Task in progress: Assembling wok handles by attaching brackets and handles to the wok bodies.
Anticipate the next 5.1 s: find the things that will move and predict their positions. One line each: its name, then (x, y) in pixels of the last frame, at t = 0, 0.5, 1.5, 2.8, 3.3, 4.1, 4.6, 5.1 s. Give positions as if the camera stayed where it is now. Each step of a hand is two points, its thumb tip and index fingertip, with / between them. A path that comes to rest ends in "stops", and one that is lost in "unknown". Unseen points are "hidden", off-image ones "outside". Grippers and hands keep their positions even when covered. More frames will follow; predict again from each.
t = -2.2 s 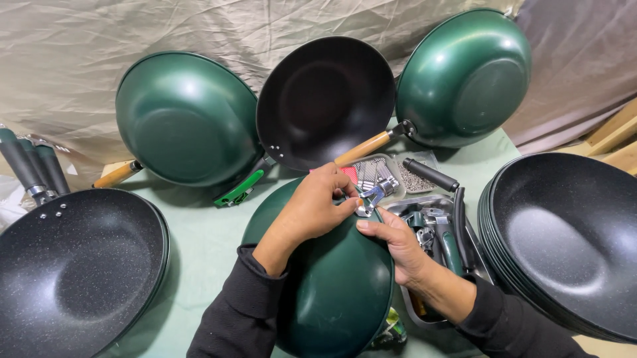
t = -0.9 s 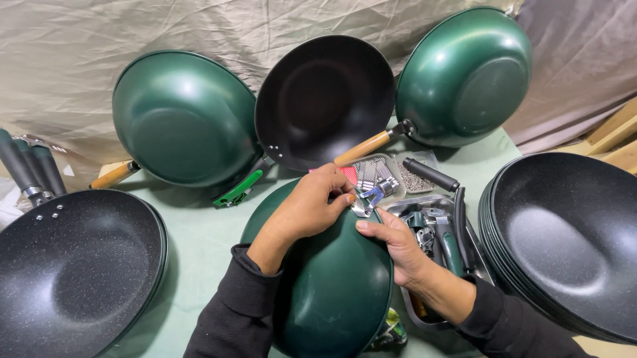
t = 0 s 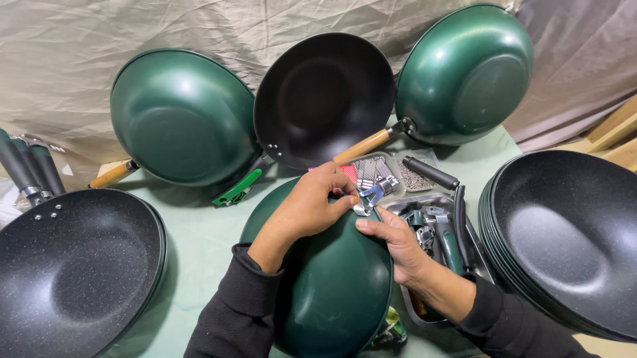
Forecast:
green wok with speckled black interior: (323, 271) (318, 270) (241, 288) (249, 292) stops
silver metal handle bracket: (374, 194) (364, 192) (152, 312) (146, 329) stops
left hand: (354, 200)/(353, 199) (345, 199)/(343, 198) (178, 315)/(169, 308) (160, 343)/(173, 334) stops
right hand: (356, 223)/(354, 213) (352, 220)/(346, 210) (191, 349)/(190, 326) (358, 218)/(356, 220) (356, 236)/(354, 233) (356, 232)/(359, 229) (368, 212)/(360, 210) (372, 232)/(368, 232)

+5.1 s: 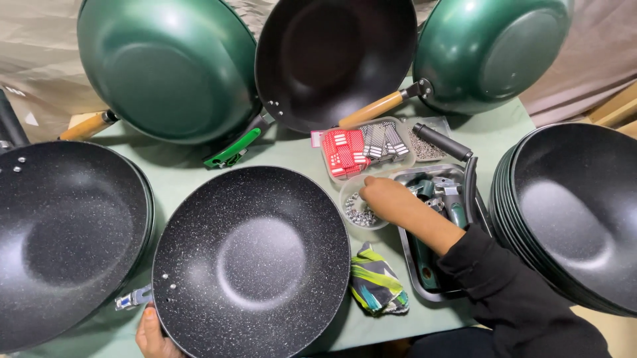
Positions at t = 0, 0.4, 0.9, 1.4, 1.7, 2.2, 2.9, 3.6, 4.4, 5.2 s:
green wok with speckled black interior: (251, 262) (252, 265) (255, 267) (255, 267) (255, 267) (255, 267) (264, 255) stops
silver metal handle bracket: (134, 297) (136, 296) (139, 302) (139, 302) (139, 302) (139, 302) (148, 298) stops
left hand: (153, 312)/(165, 298) (154, 309)/(169, 311) (147, 314)/(155, 305) (227, 287)/(231, 276) (253, 259)/(254, 249) (183, 279)/(181, 268) (172, 302)/(167, 303) stops
right hand: (376, 202)/(372, 201) (372, 204)/(371, 201) (367, 198)/(367, 200) (318, 215)/(322, 214) (254, 262)/(260, 257) (204, 272)/(204, 267) (179, 300)/(178, 297) (175, 304)/(176, 299) (176, 298)/(177, 299) (176, 297)/(180, 296)

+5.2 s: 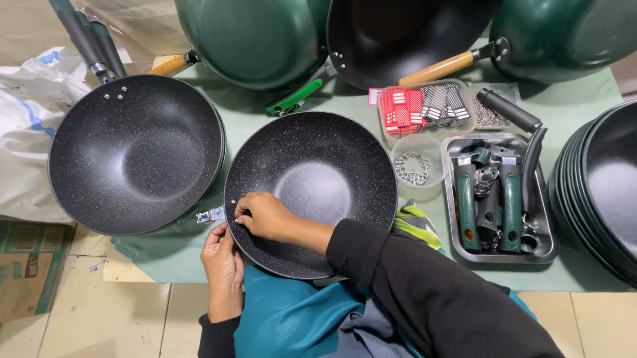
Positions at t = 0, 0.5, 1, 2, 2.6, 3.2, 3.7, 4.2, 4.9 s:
green wok with speckled black interior: (311, 195) (310, 196) (310, 196) (310, 196) (309, 195) (308, 195) (307, 194) (308, 196) (335, 167)
silver metal handle bracket: (211, 216) (210, 217) (210, 218) (210, 219) (209, 219) (210, 218) (209, 216) (206, 211) (319, 65)
left hand: (229, 227)/(227, 225) (230, 227)/(229, 228) (228, 228)/(228, 228) (228, 227)/(232, 229) (230, 227)/(228, 226) (233, 228)/(227, 226) (235, 226)/(230, 221) (226, 222)/(227, 222) (320, 105)/(313, 98)
right hand: (237, 219)/(240, 218) (236, 220)/(239, 220) (237, 222)/(240, 220) (236, 223)/(239, 221) (235, 223)/(241, 221) (234, 227)/(240, 225) (242, 254)/(239, 234) (241, 253)/(235, 230) (327, 159)/(314, 123)

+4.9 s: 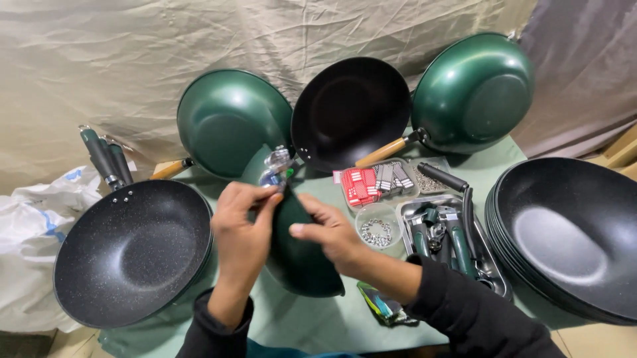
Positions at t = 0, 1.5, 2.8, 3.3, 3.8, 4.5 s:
green wok with speckled black interior: (297, 234) (347, 211) stops
silver metal handle bracket: (276, 167) (377, 160) (383, 160) stops
left hand: (280, 191)/(275, 187) (370, 179)/(363, 177) (375, 180)/(373, 175) stops
right hand: (292, 229)/(281, 204) (372, 199)/(364, 186) (377, 200)/(370, 186) stops

